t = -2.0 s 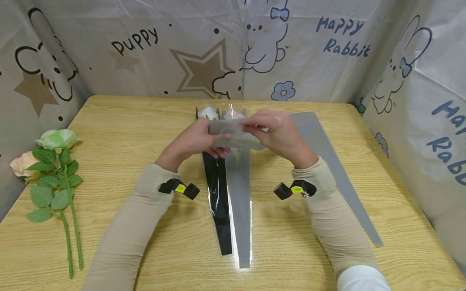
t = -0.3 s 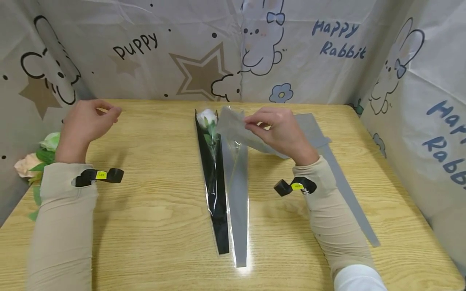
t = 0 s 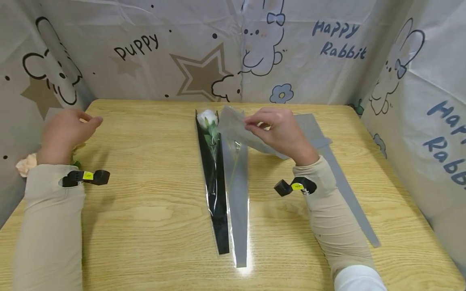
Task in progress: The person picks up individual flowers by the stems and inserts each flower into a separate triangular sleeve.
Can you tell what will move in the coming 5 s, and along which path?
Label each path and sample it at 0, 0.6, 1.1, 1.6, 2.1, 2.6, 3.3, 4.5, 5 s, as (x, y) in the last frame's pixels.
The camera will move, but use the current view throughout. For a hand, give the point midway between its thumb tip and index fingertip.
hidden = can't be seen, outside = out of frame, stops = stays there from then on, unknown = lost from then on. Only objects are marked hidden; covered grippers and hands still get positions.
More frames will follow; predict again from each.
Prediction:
pale green rose: (71, 179) (71, 179) (70, 177) (72, 174) (68, 170) (74, 147) (105, 109) (104, 78) (101, 74)
left hand: (95, 121) (63, 157) (68, 165) (66, 165) (61, 149) (71, 128) (91, 86) (94, 66) (76, 63)

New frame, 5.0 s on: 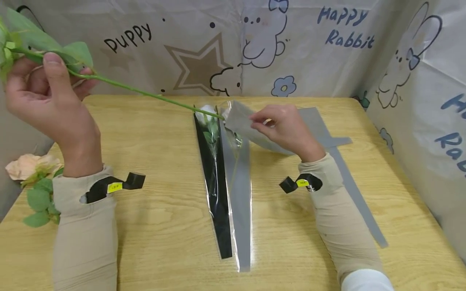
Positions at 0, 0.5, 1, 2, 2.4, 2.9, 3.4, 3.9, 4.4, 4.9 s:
pale green rose: (76, 74) (96, 75) (127, 82) (184, 97) (193, 100) (206, 107) (216, 112) (223, 116) (227, 121) (230, 123)
left hand: (56, 58) (80, 63) (117, 71) (178, 92) (188, 97) (203, 106) (210, 109) (214, 115) (220, 120) (212, 119)
right hand: (245, 125) (244, 126) (242, 127) (237, 130) (236, 130) (237, 129) (239, 126) (240, 125) (236, 128) (242, 123)

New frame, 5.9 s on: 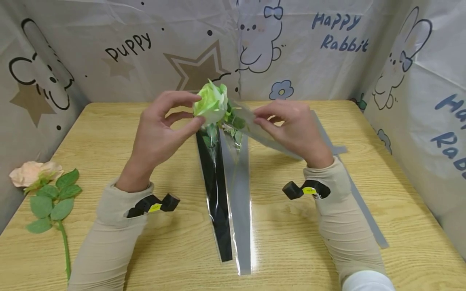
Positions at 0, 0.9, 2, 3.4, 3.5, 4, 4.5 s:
pale green rose: (234, 120) (237, 129) (241, 135) (242, 139) (242, 140) (243, 131) (225, 120)
gray triangular sleeve: (271, 141) (261, 146) (261, 147) (259, 151) (259, 150) (261, 142) (254, 140)
left hand: (196, 112) (203, 118) (211, 129) (214, 134) (209, 127) (225, 141) (207, 116)
right hand: (249, 120) (239, 127) (238, 128) (234, 131) (235, 130) (232, 121) (215, 107)

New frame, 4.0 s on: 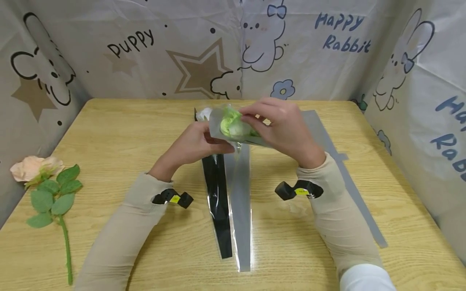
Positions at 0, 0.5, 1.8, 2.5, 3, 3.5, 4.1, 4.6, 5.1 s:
pale green rose: (246, 129) (227, 119) (258, 114) (262, 133) (255, 139) stops
gray triangular sleeve: (264, 141) (251, 141) (241, 153) (259, 167) (253, 172) stops
gray triangular sleeve: (341, 170) (341, 170) (341, 170) (341, 170) (341, 170) (341, 170) (304, 139) (347, 173) (340, 173)
left hand: (227, 140) (210, 114) (202, 108) (203, 110) (204, 111) (204, 112) (203, 114) (206, 118) (207, 119)
right hand: (235, 119) (218, 105) (255, 109) (258, 130) (257, 133) (277, 125) (294, 121) (290, 128) (287, 115)

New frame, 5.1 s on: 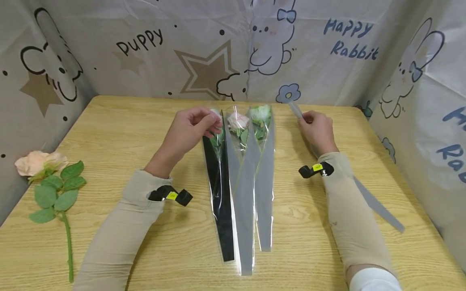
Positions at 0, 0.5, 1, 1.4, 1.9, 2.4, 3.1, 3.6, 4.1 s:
gray triangular sleeve: (355, 181) (314, 152) (309, 157) (301, 164) (248, 135) (245, 142) (269, 167) stops
left hand: (215, 121) (216, 122) (216, 123) (219, 124) (217, 117) (218, 120) (218, 127) (223, 131) (225, 134)
right hand: (293, 119) (287, 111) (278, 112) (266, 115) (239, 129) (231, 141) (233, 125) (228, 129) (228, 130)

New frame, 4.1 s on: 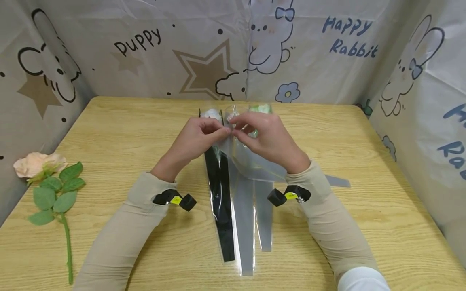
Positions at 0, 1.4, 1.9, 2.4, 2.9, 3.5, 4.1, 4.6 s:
gray triangular sleeve: (267, 169) (265, 170) (266, 171) (268, 178) (268, 177) (268, 178) (268, 178) (261, 167)
left hand: (224, 134) (221, 134) (227, 137) (227, 142) (224, 143) (226, 150) (224, 147) (220, 141)
right hand: (227, 129) (232, 133) (228, 144) (226, 148) (231, 151) (228, 152) (226, 153) (222, 138)

